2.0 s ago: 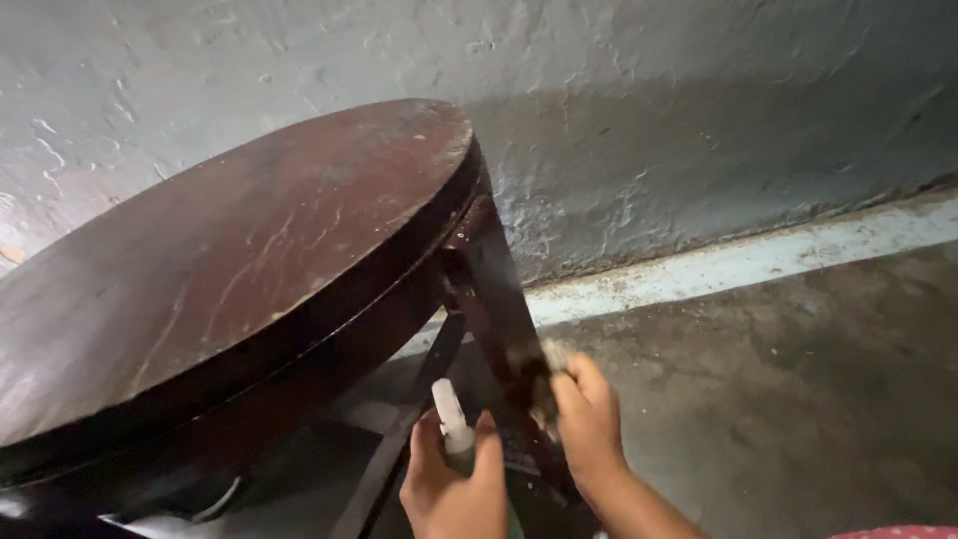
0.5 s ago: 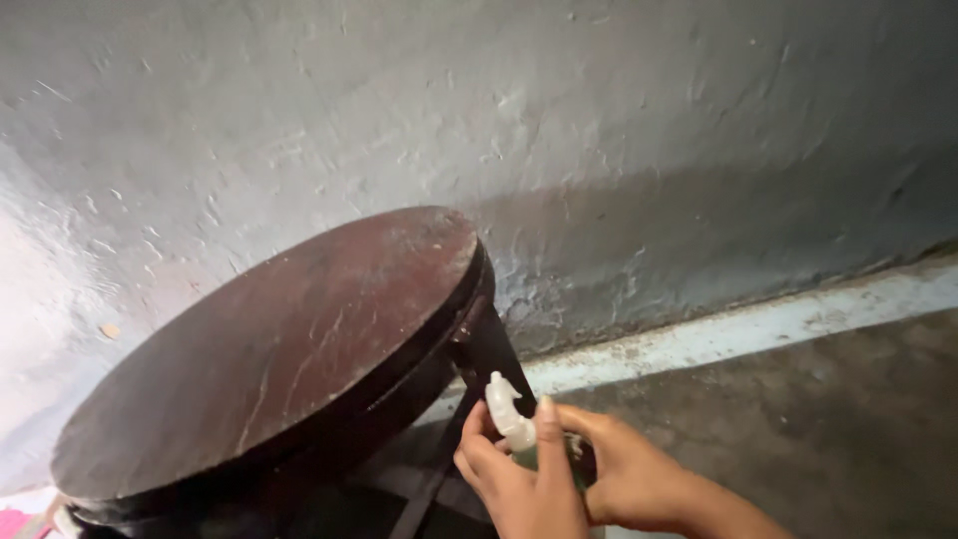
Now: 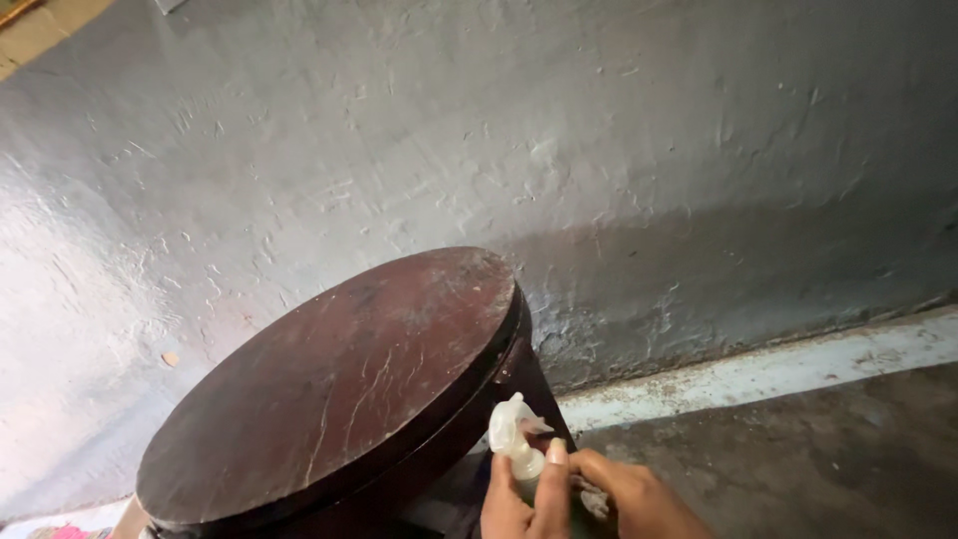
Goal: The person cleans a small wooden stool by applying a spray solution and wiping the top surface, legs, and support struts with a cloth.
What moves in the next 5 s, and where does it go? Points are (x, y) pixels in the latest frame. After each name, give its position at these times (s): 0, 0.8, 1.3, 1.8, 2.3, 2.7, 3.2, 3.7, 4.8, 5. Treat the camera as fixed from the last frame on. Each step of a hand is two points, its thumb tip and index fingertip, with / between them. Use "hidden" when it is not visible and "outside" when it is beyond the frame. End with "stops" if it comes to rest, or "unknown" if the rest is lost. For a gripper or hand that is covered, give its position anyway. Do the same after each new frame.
green spray bottle with white trigger: (536, 494) (466, 506) (468, 523) outside outside outside outside outside outside outside
small crumpled beige rag: (593, 497) (488, 369) (485, 370) (564, 415) (515, 432) (500, 520) outside hidden (374, 408) (359, 353)
left hand: (554, 448)/(530, 423) (498, 450)/(467, 426) (500, 477)/(465, 453) (499, 504)/(469, 490) outside/(441, 534) outside outside outside outside (155, 476)/(145, 473)
right hand: (572, 507)/(557, 468) (495, 369)/(492, 355) (493, 377)/(487, 362) (566, 388)/(564, 380) (524, 457)/(517, 441) (518, 536)/(504, 509) outside (256, 434)/(326, 431) (328, 394)/(373, 388) (319, 395)/(354, 383)

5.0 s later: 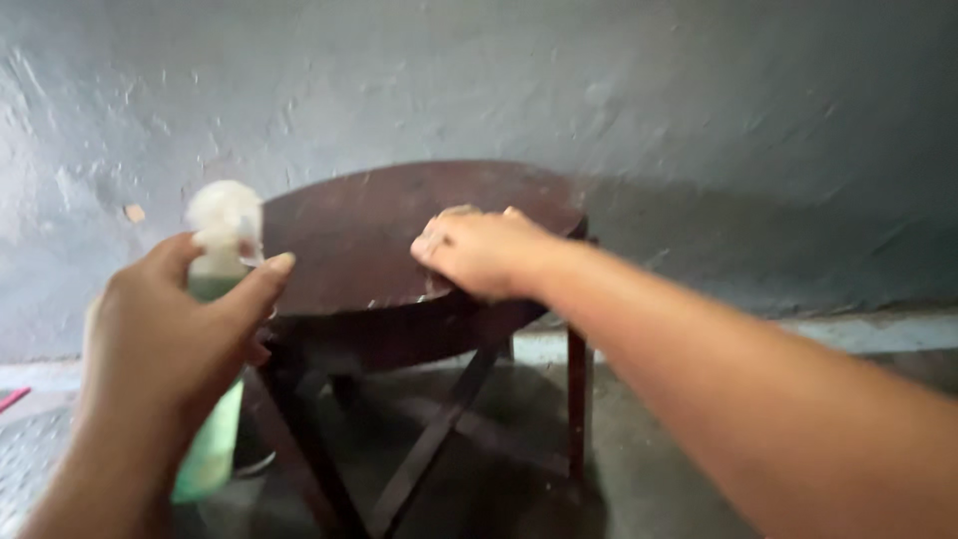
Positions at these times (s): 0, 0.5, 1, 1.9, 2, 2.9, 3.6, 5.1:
green spray bottle with white trigger: (216, 344) (287, 284) (294, 276) (296, 284) (300, 283) (270, 243) (223, 283) (200, 277)
small crumpled beige rag: (454, 219) (465, 223) (486, 228) (490, 242) (491, 239) (494, 238) (365, 238) (450, 212)
left hand: (279, 269)/(246, 274) (359, 250)/(327, 262) (363, 251)/(334, 252) (361, 265)/(341, 263) (359, 264)/(338, 261) (317, 226)/(287, 210) (261, 232)/(262, 236) (251, 249)/(236, 243)
right hand: (418, 244)/(431, 249) (443, 241)/(442, 242) (471, 252)/(469, 243) (483, 255)/(486, 253) (485, 255)/(487, 255) (470, 265)/(482, 268) (366, 255)/(354, 244) (467, 237)/(442, 235)

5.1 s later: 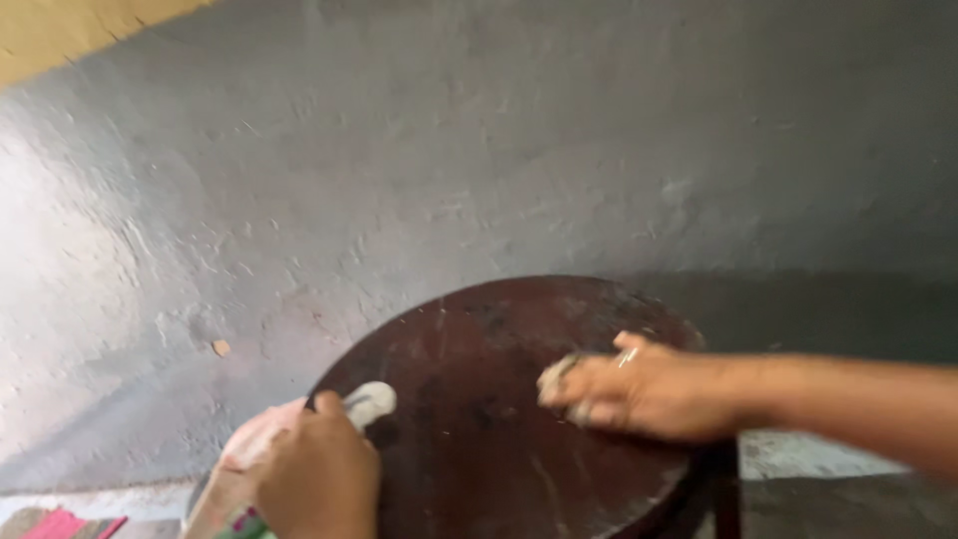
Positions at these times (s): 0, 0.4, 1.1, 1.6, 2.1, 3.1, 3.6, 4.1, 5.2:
green spray bottle with white trigger: (299, 472) (296, 495) (291, 464) (290, 479) (278, 472) outside outside outside outside
small crumpled beige rag: (560, 380) (541, 334) (598, 299) (498, 416) (535, 294) (286, 460) (280, 476) (247, 529) (353, 397)
left hand: (347, 430)/(332, 425) (349, 445)/(325, 433) (355, 419)/(326, 412) (356, 413)/(324, 416) (341, 414)/(313, 421) outside outside outside (330, 420)/(310, 426)
right hand: (589, 418)/(550, 401) (529, 369)/(514, 348) (589, 324)/(582, 307) (526, 453)/(485, 436) (518, 319)/(512, 306) (277, 504)/(267, 469) (281, 513)/(270, 476) (261, 532)/(229, 524) (340, 422)/(335, 416)

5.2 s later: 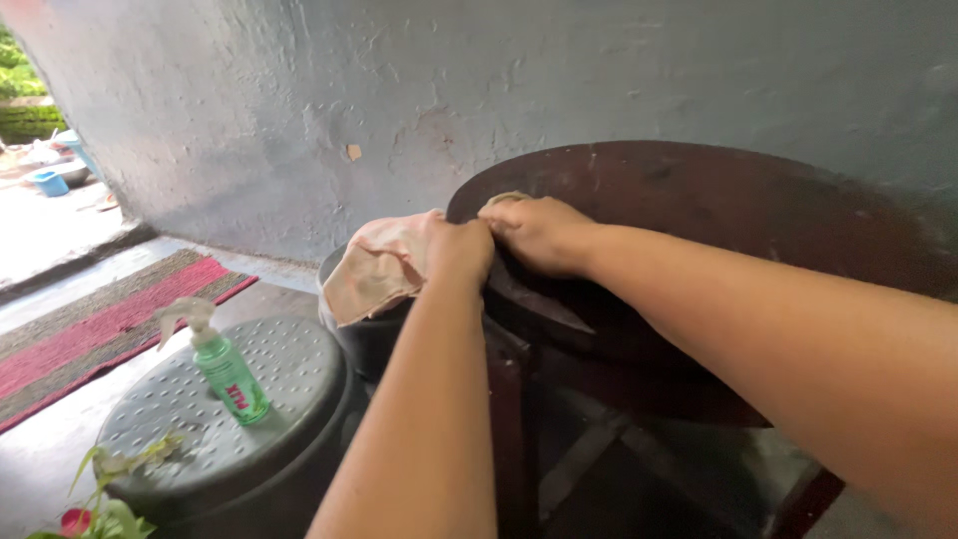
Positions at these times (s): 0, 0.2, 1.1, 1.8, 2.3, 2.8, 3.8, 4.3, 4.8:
small crumpled beige rag: (504, 205) (515, 214) (536, 267) (465, 201) (549, 164) (571, 255) (596, 149) (737, 161) (606, 227)
left hand: (472, 224)/(447, 228) (464, 213)/(440, 220) (439, 215)/(439, 227) (450, 206)/(440, 205) (463, 228)/(440, 226) (514, 145)/(486, 152) (554, 198)/(511, 175) (561, 210)/(512, 191) (540, 217)/(511, 200)
right hand: (491, 222)/(480, 220) (504, 237)/(488, 228) (565, 305)/(515, 295) (468, 222)/(448, 215) (539, 179)/(527, 177) (615, 293)/(558, 281) (569, 162)/(570, 154) (703, 163)/(707, 159) (624, 264)/(583, 245)

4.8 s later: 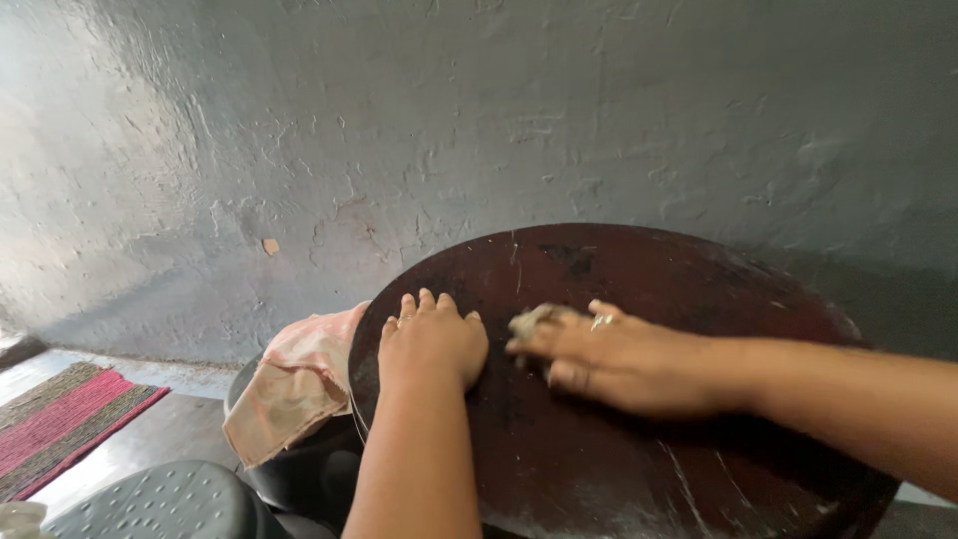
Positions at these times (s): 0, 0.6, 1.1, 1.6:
small crumpled beige rag: (539, 326) (726, 246) (752, 260) (825, 278)
round dark wooden stool: (621, 389) (621, 389) (600, 375) (631, 361)
left hand: (470, 313)/(439, 292) (456, 300)/(410, 301) (413, 346)/(375, 345) (459, 317)/(429, 300)
right hand: (562, 372)/(518, 343) (712, 266)/(694, 252) (725, 262)/(728, 282) (779, 272)/(783, 295)

